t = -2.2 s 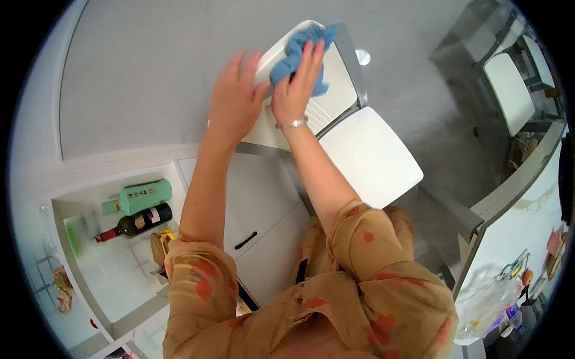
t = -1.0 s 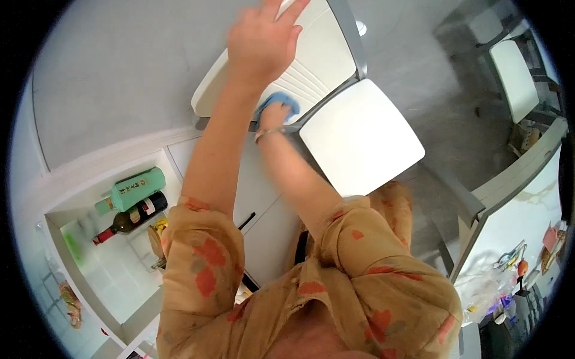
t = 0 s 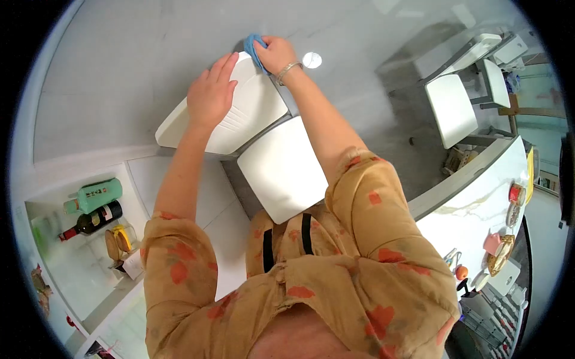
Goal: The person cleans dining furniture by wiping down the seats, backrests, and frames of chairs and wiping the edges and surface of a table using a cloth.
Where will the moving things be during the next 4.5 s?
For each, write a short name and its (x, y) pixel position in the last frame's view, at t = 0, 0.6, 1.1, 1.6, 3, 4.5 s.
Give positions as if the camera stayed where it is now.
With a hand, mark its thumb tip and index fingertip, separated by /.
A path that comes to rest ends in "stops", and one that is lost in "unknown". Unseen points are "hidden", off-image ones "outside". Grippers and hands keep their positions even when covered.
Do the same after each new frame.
blue cleaning cloth: (255, 49) (263, 55) (303, 100) (300, 111) (282, 133) (281, 162)
white chair with gray frame: (259, 136) (256, 146) (260, 164) (263, 153) (255, 175) (265, 184)
left hand: (234, 82)/(235, 53) (166, 121)/(154, 129) (174, 105)/(166, 106) (172, 109)/(172, 113) (175, 126)/(157, 132) (301, 169)/(266, 183)
right hand: (254, 42)/(259, 46) (262, 44)/(265, 49) (302, 93)/(301, 96) (301, 112)/(301, 112) (270, 132)/(266, 136) (280, 168)/(257, 154)

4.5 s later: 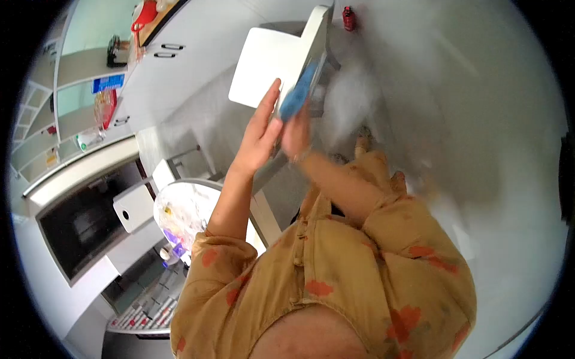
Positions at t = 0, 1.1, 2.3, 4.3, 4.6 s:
blue cleaning cloth: (297, 93) (317, 68) (293, 129) (291, 108) (301, 97)
left hand: (283, 115)/(275, 79) (305, 89)/(292, 57) (306, 91)/(289, 60) (267, 131)/(255, 90) (268, 134)/(252, 95)
right hand: (289, 94)/(309, 70) (316, 58)/(312, 55) (288, 126)/(294, 109) (286, 123)/(287, 121) (300, 98)/(303, 94)

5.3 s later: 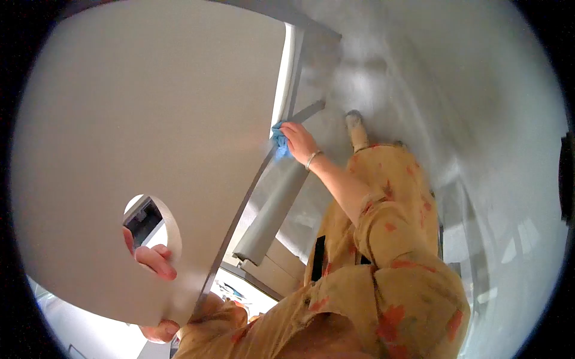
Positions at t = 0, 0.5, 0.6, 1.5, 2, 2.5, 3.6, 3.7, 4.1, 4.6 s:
blue cleaning cloth: (279, 139) (292, 71) (289, 113) (319, 23) (327, 51) (326, 138) (287, 128) (275, 138) (213, 259) (113, 229)
white chair with gray frame: (220, 126) (220, 126) (220, 126) (220, 126) (220, 126) (220, 126) (240, 118) (222, 120) (132, 211) (118, 195)
left hand: (186, 330)/(119, 257) (185, 341)/(108, 251) (186, 343)/(106, 251) (120, 300)/(121, 263) (136, 332)/(102, 265) (260, 189)/(263, 184) (283, 143)/(283, 139) (270, 156)/(272, 151) (201, 193)/(216, 175) (235, 165)/(256, 174)
right hand: (287, 136)/(281, 127) (289, 80)/(297, 62) (285, 115)/(291, 101) (316, 19)/(321, 14) (333, 53)/(332, 50) (328, 124)/(324, 130) (285, 124)/(281, 122) (273, 135)/(269, 131) (208, 249)/(199, 230) (80, 242)/(130, 189)

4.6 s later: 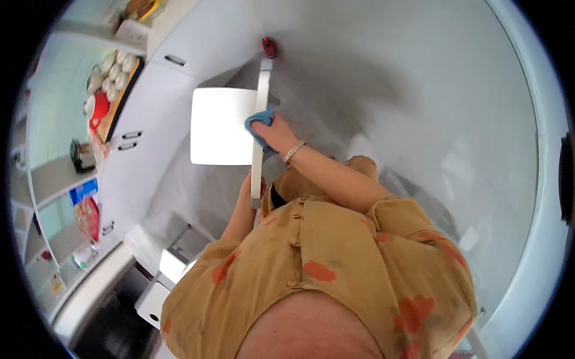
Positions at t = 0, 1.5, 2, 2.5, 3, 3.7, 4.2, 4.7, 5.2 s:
blue cleaning cloth: (259, 125) (291, 69) (287, 49) (290, 22) (181, 161) (290, 323) (339, 323) (352, 320) (371, 316)
white chair with gray frame: (244, 127) (252, 116) (252, 113) (246, 129) (258, 157) (258, 157) hidden hidden hidden
left hand: (250, 167)/(263, 171) (283, 131)/(297, 132) (285, 120)/(299, 121) (257, 135)/(267, 145) (257, 207)/(261, 204) (348, 273)/(348, 272) (425, 271)/(431, 273) (432, 261)/(436, 251) (436, 259)/(439, 254)
right hand: (251, 119)/(264, 117) (284, 77)/(281, 69) (283, 56)/(281, 51) (268, 17)/(277, 19) (153, 161)/(167, 165) (288, 333)/(287, 322) (337, 332)/(340, 323) (351, 329)/(354, 318) (371, 324)/(373, 314)

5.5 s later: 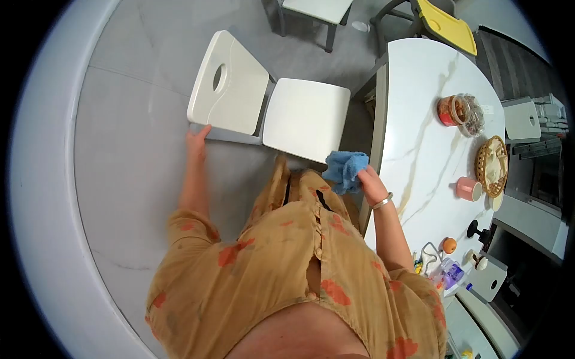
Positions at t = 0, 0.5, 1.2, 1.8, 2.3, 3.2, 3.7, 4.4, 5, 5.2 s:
blue cleaning cloth: (345, 171) (324, 127) (314, 119) (293, 93) (297, 136) (301, 142) (325, 102) (327, 100) (301, 85) (323, 89)
left hand: (210, 123)/(204, 118) (250, 149)/(247, 147) (306, 133)/(311, 122) (287, 101)/(284, 90) (294, 143)/(292, 131) (305, 152)/(302, 139) (325, 104)/(327, 93) (313, 104)/(315, 92) (298, 99)/(299, 90) (300, 97)/(303, 87)
right hand: (355, 163)/(345, 160) (319, 132)/(328, 116) (315, 131)/(315, 121) (293, 98)/(294, 87) (298, 140)/(298, 131) (305, 147)/(304, 137) (327, 98)/(329, 90) (330, 96)/(338, 89) (280, 79)/(283, 82) (306, 80)/(313, 86)

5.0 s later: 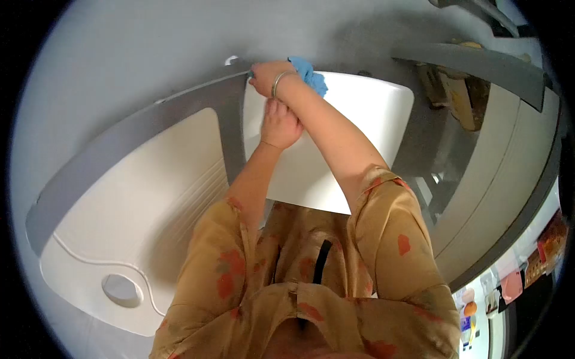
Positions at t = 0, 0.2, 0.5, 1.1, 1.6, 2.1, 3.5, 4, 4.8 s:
blue cleaning cloth: (305, 77) (358, 88) (386, 111) (349, 196) (270, 177) (309, 102) (255, 186) (241, 224) (200, 254)
left hand: (304, 113)/(301, 94) (306, 111)/(311, 90) (306, 108)/(315, 86) (309, 98)/(317, 75) (319, 165)/(321, 149) (320, 196)/(323, 180) (311, 219)/(311, 204) (165, 310)/(150, 282) (170, 338)/(143, 325)
right hand: (253, 77)/(263, 76) (314, 72)/(333, 74) (398, 87)/(406, 90) (364, 195)/(358, 192) (278, 174)/(269, 173) (281, 127)/(296, 108) (256, 186)/(248, 186) (222, 245)/(224, 230) (189, 270)/(191, 255)

